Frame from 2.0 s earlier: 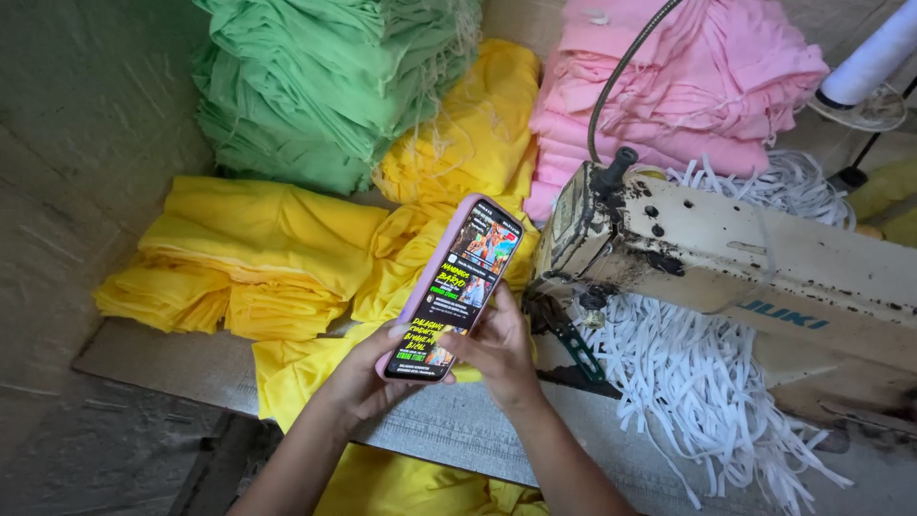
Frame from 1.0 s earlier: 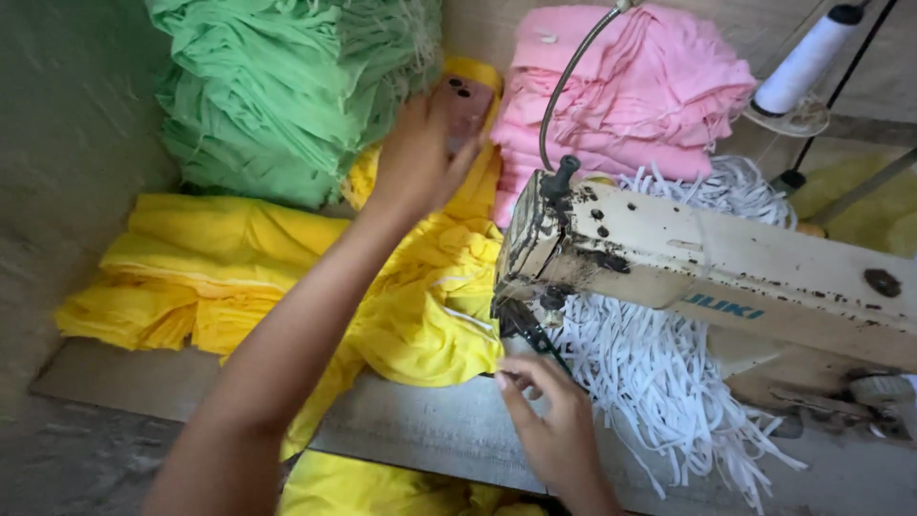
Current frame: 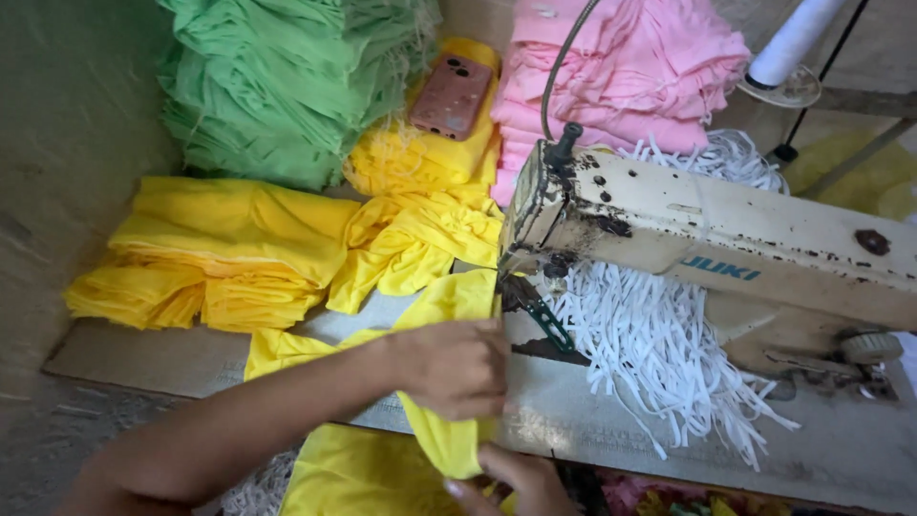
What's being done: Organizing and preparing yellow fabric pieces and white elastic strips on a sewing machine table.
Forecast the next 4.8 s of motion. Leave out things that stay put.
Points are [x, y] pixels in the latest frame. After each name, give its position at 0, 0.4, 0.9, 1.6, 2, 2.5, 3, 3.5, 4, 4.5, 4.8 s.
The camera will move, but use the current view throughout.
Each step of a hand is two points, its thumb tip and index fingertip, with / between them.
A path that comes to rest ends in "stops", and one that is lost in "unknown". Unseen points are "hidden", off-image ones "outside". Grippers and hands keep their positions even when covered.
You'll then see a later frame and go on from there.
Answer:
yellow fabric piece: [423, 337] [416, 361] [407, 361] [430, 328] [419, 304] [404, 267] [398, 294] [377, 299] [392, 341] [406, 349] [413, 345]
left hand: [511, 412]/[463, 401] [515, 490]/[495, 452] outside/[478, 443] [450, 470]/[502, 409] [450, 415]/[496, 361] [469, 347]/[494, 295] [484, 343]/[442, 357] [427, 336]/[440, 362] [467, 474]/[473, 423] [443, 489]/[510, 406] [416, 492]/[496, 432]
right hand: [451, 486]/[466, 483] [535, 456]/[534, 445] [491, 496]/[503, 509] [491, 465]/[499, 479] [492, 438]/[493, 425] [490, 352]/[487, 336] [464, 380]/[456, 358] [511, 385]/[513, 357] [473, 486]/[473, 470] outside [489, 498]/[484, 512]

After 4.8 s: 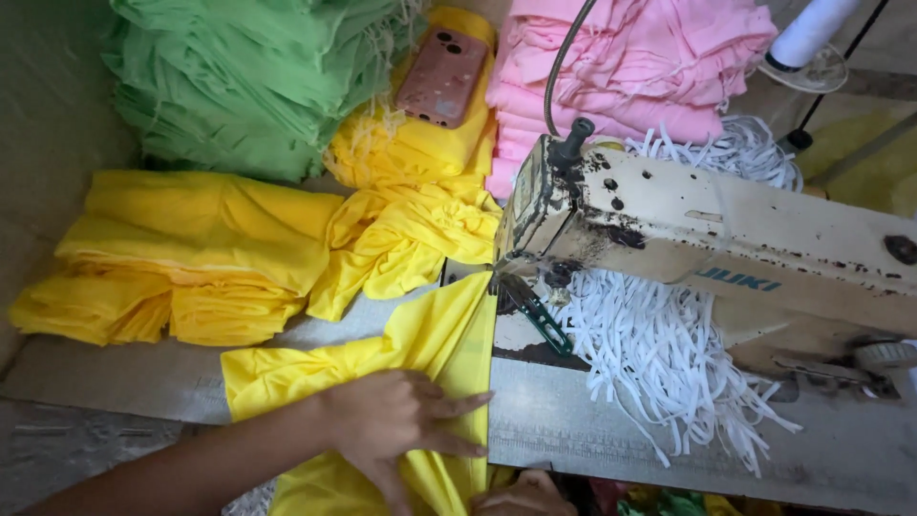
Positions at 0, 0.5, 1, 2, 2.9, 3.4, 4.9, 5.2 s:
yellow fabric piece: [401, 358] [401, 314] [404, 295] [385, 294] [378, 283] [378, 283] [378, 283] [383, 216]
yellow fabric piece: hidden hidden hidden [384, 476] [342, 487] outside [473, 378] [481, 391]
left hand: outside/[491, 453] [431, 435]/[491, 363] [453, 412]/[492, 336] [316, 469]/[301, 466] [299, 478]/[302, 468] [451, 489]/[458, 468] [487, 276]/[483, 269] [470, 226]/[449, 241]
right hand: [483, 506]/outside [476, 435]/[475, 421] [483, 412]/[480, 399] [449, 344]/[473, 293] [363, 476]/[360, 472] [514, 496]/[512, 485] [545, 308]/[537, 300] [614, 384]/[589, 369]

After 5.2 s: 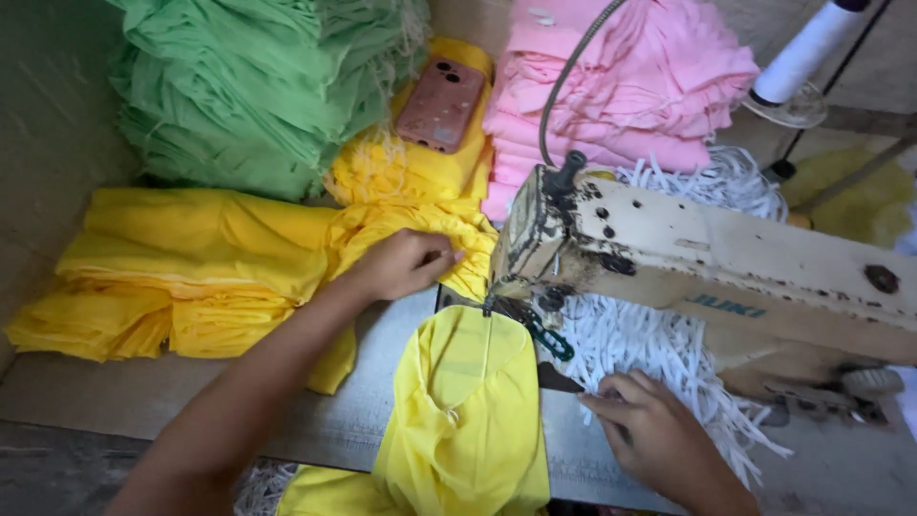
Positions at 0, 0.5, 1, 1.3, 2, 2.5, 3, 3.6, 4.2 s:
yellow fabric piece: [372, 244] [364, 275] stops
white elastic strip: [590, 407] [653, 463] outside [520, 438] [511, 485] [538, 461] [531, 447] [503, 404] [497, 430]
left hand: [459, 256]/[438, 270] [428, 312]/[425, 324] outside [358, 431]/[365, 453] [482, 414]/[471, 439] [528, 459]/[523, 464] [519, 436]/[515, 446] [504, 384]/[515, 380] [470, 353]/[476, 370]
right hand: [602, 416]/[576, 401] [646, 448]/[647, 427] outside [704, 459]/[697, 461] [588, 467]/[585, 452] [526, 467]/[524, 459] [533, 460]/[533, 436] [512, 387]/[509, 377] [495, 361]/[493, 364]

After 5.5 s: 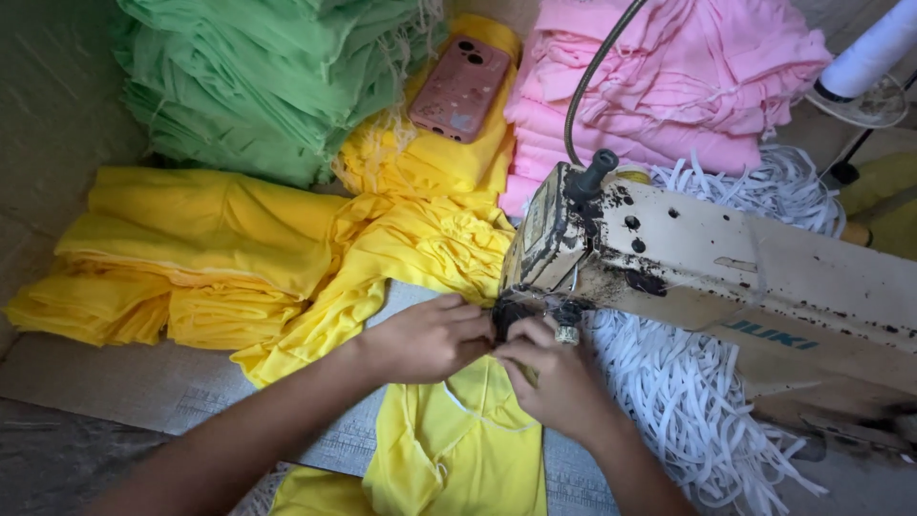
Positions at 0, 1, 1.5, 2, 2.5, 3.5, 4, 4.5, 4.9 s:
yellow fabric piece: [461, 437] [461, 417] [460, 412] [479, 434] [490, 443] [487, 436] [418, 387] [407, 384] [406, 382]
white elastic strip: [487, 416] [481, 353] [479, 345] [557, 362] [564, 366] [565, 360] [514, 352] [482, 333] [483, 333]
left hand: [484, 353]/[486, 349] [476, 315]/[483, 316] [469, 307]/[479, 312] [534, 359]/[511, 329] [556, 401]/[523, 323] [549, 394]/[523, 316] [439, 362]/[507, 332] [435, 342]/[498, 330] [487, 289]/[476, 276]
right hand: [506, 368]/[499, 360] [529, 363]/[507, 324] [525, 362]/[507, 319] [602, 383]/[603, 335] [797, 470]/[828, 419] [764, 462]/[837, 425] unknown

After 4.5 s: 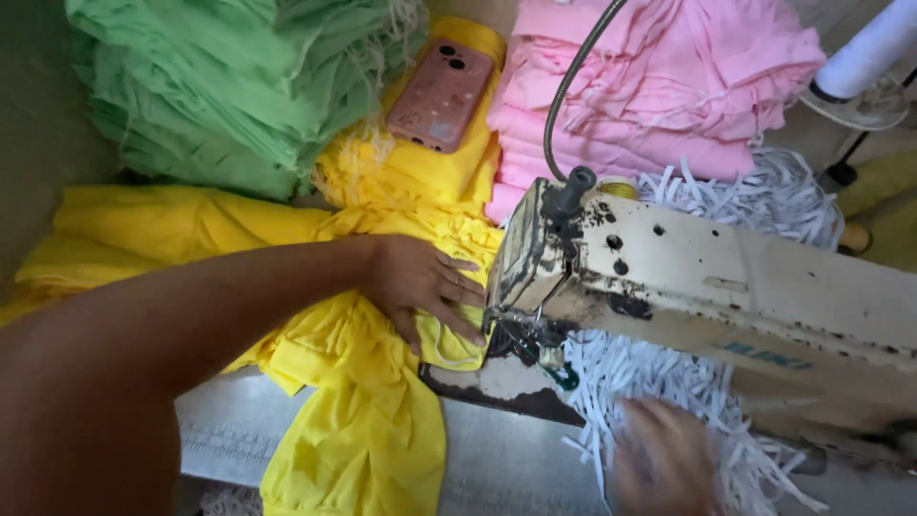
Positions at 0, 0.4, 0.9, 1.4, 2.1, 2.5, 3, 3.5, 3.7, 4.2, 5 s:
yellow fabric piece: [380, 401] [383, 393] [403, 400] [390, 378] [362, 370] [316, 362] [314, 379] [321, 437] [366, 446] [378, 417] [377, 437]
white elastic strip: [447, 353] [446, 353] [446, 353] [446, 353] [446, 353] [477, 393] hidden hidden hidden [488, 410] [464, 457]
left hand: [413, 355]/[478, 341] [466, 300]/[455, 286] [510, 256]/[498, 244] [460, 476]/[452, 451] [287, 388]/[306, 371] [492, 363]/[489, 345] [445, 384]/[432, 353] [461, 441]/[422, 423] [463, 440]/[432, 432] [481, 477]/[443, 480] outside
right hand: [593, 416]/[592, 384] [552, 367]/[536, 323] [531, 381]/[529, 316] [472, 376]/[474, 352] outside/[379, 470] [359, 461]/[409, 407] [371, 429]/[430, 375] outside outside outside outside

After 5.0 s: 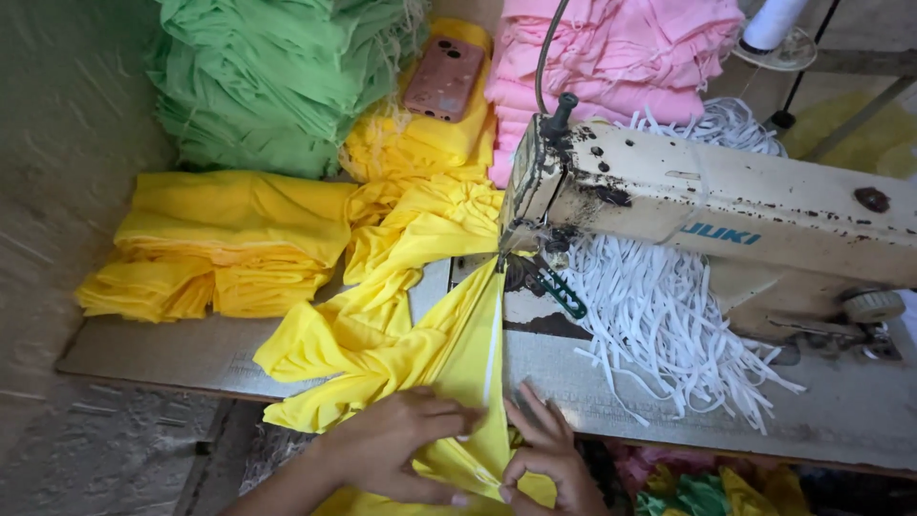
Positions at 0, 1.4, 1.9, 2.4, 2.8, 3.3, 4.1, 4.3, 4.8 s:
yellow fabric piece: [415, 358] [403, 300] [389, 296] [419, 316] [427, 344] [420, 345] [413, 310] [407, 293] [403, 281]
white elastic strip: [491, 351] [490, 317] [495, 314] [501, 309] [501, 344] [498, 350] hidden hidden hidden
left hand: [465, 503]/[481, 431] [471, 349]/[501, 302] [505, 333]/[443, 300] [485, 444]/[490, 397] [498, 489]/[493, 425] [451, 504]/[479, 450] [456, 405]/[495, 347] [475, 365]/[493, 315] [483, 328]/[482, 276]
right hand: [496, 484]/[512, 494] [499, 368]/[497, 357] [499, 326]/[498, 316] [512, 458]/[498, 456] [528, 452]/[526, 457] [509, 468]/[515, 475] [507, 422]/[509, 424] [503, 387]/[502, 381] [503, 321]/[497, 308]

